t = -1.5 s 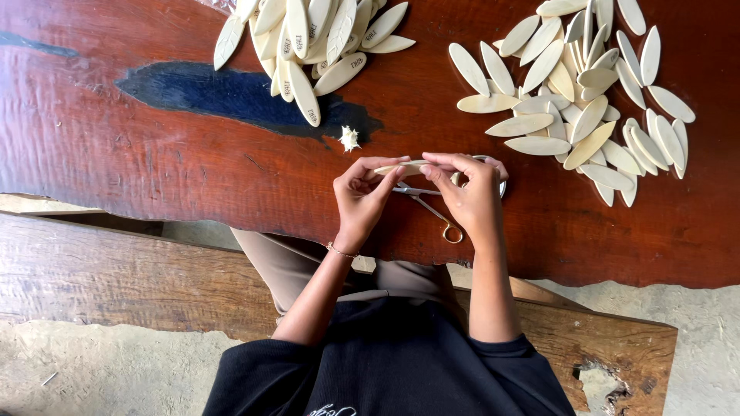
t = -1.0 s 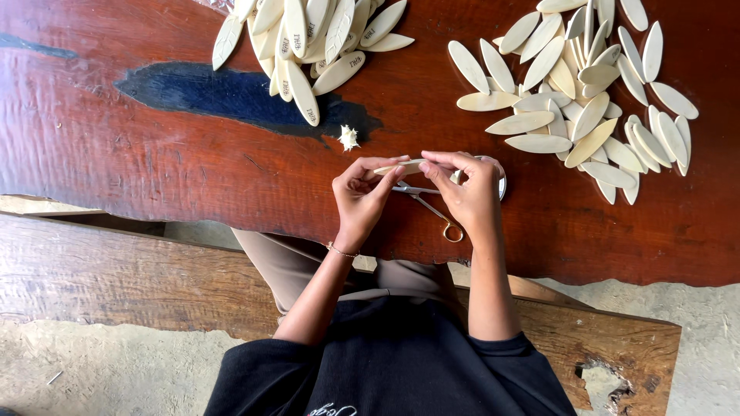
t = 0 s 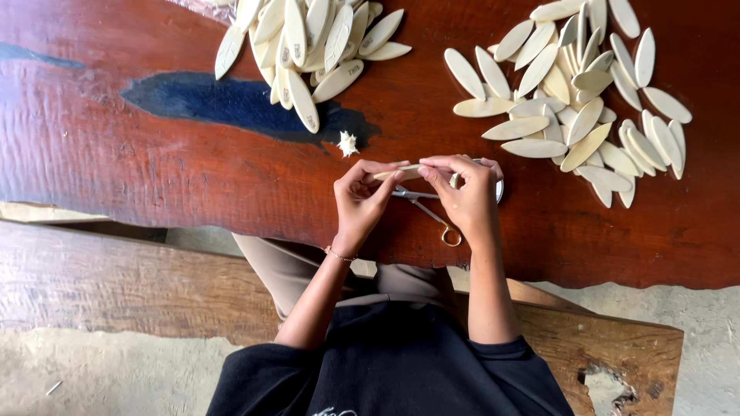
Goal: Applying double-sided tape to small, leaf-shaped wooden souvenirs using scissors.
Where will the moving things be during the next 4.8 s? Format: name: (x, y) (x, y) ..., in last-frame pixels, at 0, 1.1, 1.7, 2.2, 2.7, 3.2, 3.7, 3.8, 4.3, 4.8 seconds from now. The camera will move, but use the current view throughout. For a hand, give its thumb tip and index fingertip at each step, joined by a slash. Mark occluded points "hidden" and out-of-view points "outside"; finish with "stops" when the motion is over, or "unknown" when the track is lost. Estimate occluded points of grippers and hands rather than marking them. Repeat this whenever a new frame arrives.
leaf-shaped wooden souvenir: (401, 172) (443, 111) (442, 113) (443, 118) (443, 117) (442, 115) (442, 118) (441, 119) (433, 125) (424, 123)
left hand: (403, 171)/(397, 164) (436, 118)/(441, 110) (436, 124)/(440, 118) (436, 123)/(439, 117) (433, 125)/(436, 119) (434, 125)/(435, 121) (443, 124)/(445, 121) (442, 125)/(444, 121) (433, 129)/(437, 123) (426, 128)/(425, 121)
right hand: (422, 170)/(421, 164) (448, 117)/(449, 108) (446, 121)/(449, 111) (452, 119)/(451, 115) (452, 112)/(454, 111) (447, 115)/(445, 111) (448, 122)/(447, 116) (448, 123)/(448, 117) (440, 131)/(446, 120) (450, 127)/(458, 101)

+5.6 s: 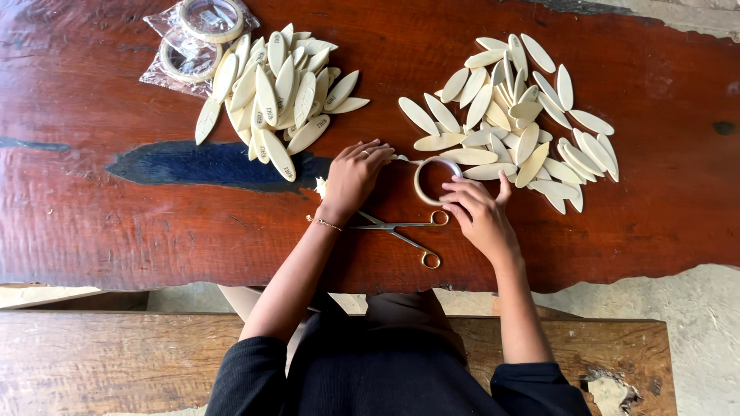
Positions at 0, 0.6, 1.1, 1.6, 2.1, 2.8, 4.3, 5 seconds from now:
leaf-shaped wooden souvenir: (393, 157) (385, 200) (365, 191) (386, 184) (379, 179) (374, 184) (370, 185) (368, 186)
roll of white double-sided tape: (438, 181) (461, 208) (517, 219) (516, 210) (479, 218) stops
steel scissors with gold handles: (400, 231) (400, 231) (400, 231) (400, 231) (403, 233) (415, 263) (388, 209) (391, 205)
left hand: (390, 161)/(392, 155) (398, 197)/(398, 210) (379, 187)/(380, 202) (391, 183)/(390, 179) (386, 175)/(389, 170) (383, 173)/(384, 172) stops
right hand: (446, 206)/(441, 200) (489, 219)/(484, 229) (535, 220)/(547, 236) (513, 233)/(515, 230) (432, 258)/(424, 229) (432, 305)/(427, 288) (369, 237)/(364, 247) (375, 234)/(371, 248)

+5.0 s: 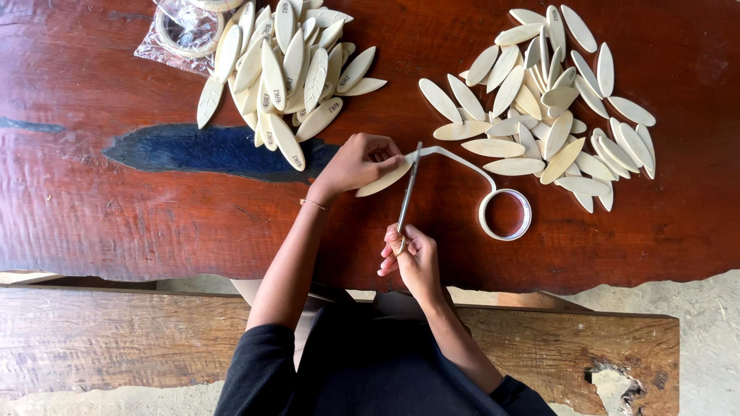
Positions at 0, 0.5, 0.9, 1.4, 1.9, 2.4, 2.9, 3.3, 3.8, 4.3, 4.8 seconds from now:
leaf-shaped wooden souvenir: (385, 178) (387, 167) (388, 168) (382, 164) (383, 168) (401, 147) (417, 136) (418, 139) (414, 145) stops
steel scissors with gold handles: (408, 196) (412, 196) (404, 209) (409, 233) (405, 218) stops
left hand: (403, 161)/(402, 166) (405, 149)/(407, 159) (408, 151)/(413, 161) (401, 148)/(406, 156) (403, 152)/(407, 163) (394, 158)/(409, 133) (404, 147)/(415, 124) (395, 150)/(414, 130) (395, 158)/(418, 134) stops
right hand: (391, 229)/(386, 242) (393, 234)/(390, 245) (394, 239)/(381, 251) (437, 269)/(444, 241) (433, 160)/(433, 142) (433, 157)/(432, 154) (416, 145)/(418, 142) (409, 150)/(415, 147) (406, 153)/(410, 152) stops

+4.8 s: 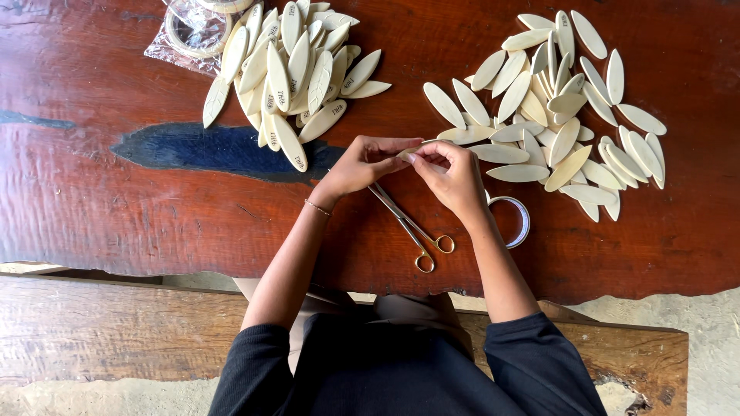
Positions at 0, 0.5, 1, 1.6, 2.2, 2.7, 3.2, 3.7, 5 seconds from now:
left hand: (407, 160)/(423, 142) (408, 159)/(422, 143) (403, 156)/(419, 142) (404, 159)/(421, 145) (402, 154)/(409, 143) (402, 159)/(408, 146) (402, 156)/(407, 145) (402, 156)/(409, 145) (403, 132)/(407, 123)
right hand: (409, 160)/(413, 158) (410, 160)/(413, 158) (411, 164)/(411, 156) (411, 161)/(416, 155) (418, 166)/(425, 161) (416, 164)/(422, 158) (418, 161)/(422, 159) (419, 162)/(423, 160) (422, 154)/(427, 138)

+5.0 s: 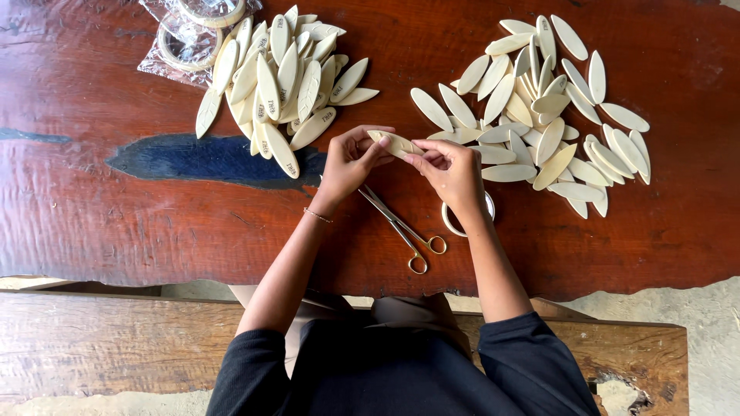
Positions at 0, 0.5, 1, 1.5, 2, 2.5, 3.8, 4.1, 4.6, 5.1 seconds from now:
left hand: (390, 137)/(394, 128) (390, 137)/(391, 133) (390, 138)/(390, 135) (398, 150)/(394, 130) (396, 146)/(392, 139) (393, 143)/(393, 137) (397, 157)/(394, 141) (399, 157)/(396, 139) (399, 164)/(400, 146) (398, 158)/(393, 144)
right hand: (410, 157)/(414, 142) (403, 157)/(408, 150) (403, 160)/(409, 154) (400, 164)/(410, 151) (406, 163)/(413, 146) (412, 156)/(415, 140) (415, 167)/(414, 159) (415, 166)/(414, 161) (413, 172)/(417, 168) (452, 232)/(450, 211)

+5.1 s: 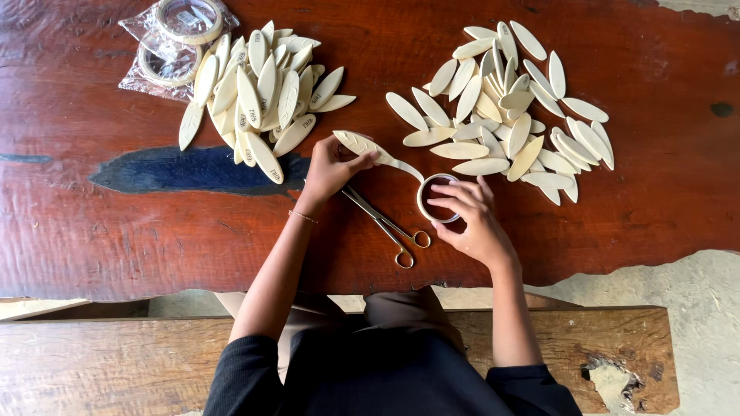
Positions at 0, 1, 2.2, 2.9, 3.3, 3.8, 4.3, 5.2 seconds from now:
leaf-shaped wooden souvenir: (362, 147) (360, 144) (360, 153) (358, 152) (348, 140) (357, 140) (397, 190) (398, 200)
steel scissors with gold handles: (383, 221) (383, 224) (372, 208) (371, 201) (370, 200) (424, 180) (461, 187) (471, 188)
left hand: (377, 156)/(371, 144) (367, 147)/(361, 147) (371, 151)/(359, 152) (370, 149)/(359, 149) (354, 133)/(343, 132) (364, 138)/(355, 136) (401, 195)/(394, 181) (403, 205)/(398, 200)
right hand: (434, 224)/(430, 205) (409, 262)/(414, 237) (349, 233)/(340, 239) (348, 227)/(344, 236) (376, 212)/(343, 231) (380, 207)/(376, 208) (412, 189)/(412, 199) (419, 197)/(419, 204)

